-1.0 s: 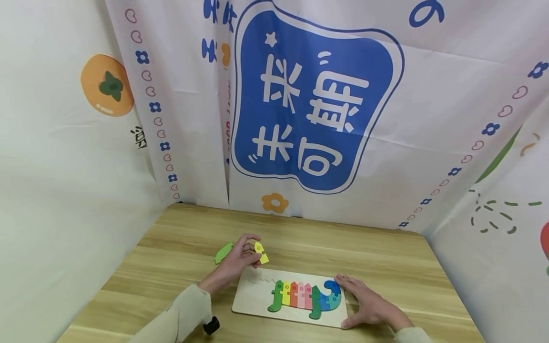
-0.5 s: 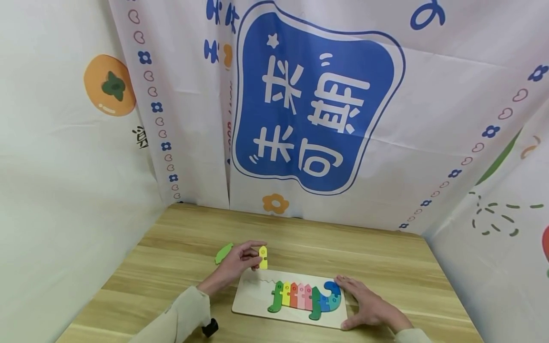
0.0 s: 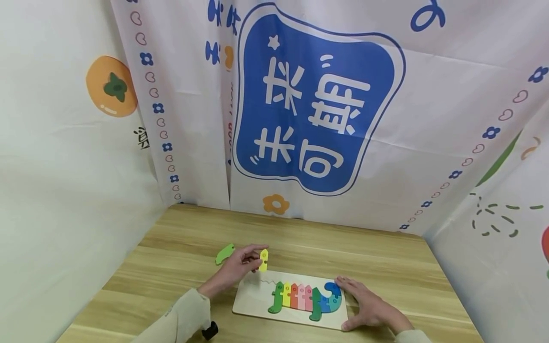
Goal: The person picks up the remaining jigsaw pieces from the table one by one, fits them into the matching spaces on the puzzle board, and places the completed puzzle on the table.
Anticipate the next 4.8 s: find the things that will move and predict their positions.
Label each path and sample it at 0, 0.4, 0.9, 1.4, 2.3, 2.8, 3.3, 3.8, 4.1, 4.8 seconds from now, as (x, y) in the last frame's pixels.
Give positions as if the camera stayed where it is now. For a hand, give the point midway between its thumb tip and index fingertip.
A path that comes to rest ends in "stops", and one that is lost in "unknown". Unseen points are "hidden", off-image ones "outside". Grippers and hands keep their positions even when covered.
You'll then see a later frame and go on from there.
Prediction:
yellow puzzle piece: (263, 260) (267, 268) (270, 285) (270, 290) stops
left hand: (259, 254) (261, 262) (264, 280) (264, 285) (265, 286) (265, 288) (265, 289) (256, 280) (244, 286) (242, 286)

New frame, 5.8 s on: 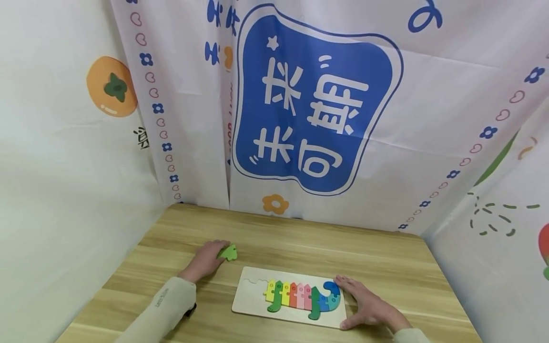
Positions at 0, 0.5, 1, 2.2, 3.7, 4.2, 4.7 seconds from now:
green crocodile head puzzle piece: (228, 252) (231, 249) (233, 252) (243, 258) (258, 288) stops
left hand: (220, 250) (223, 247) (223, 247) (235, 254) (250, 285) stops

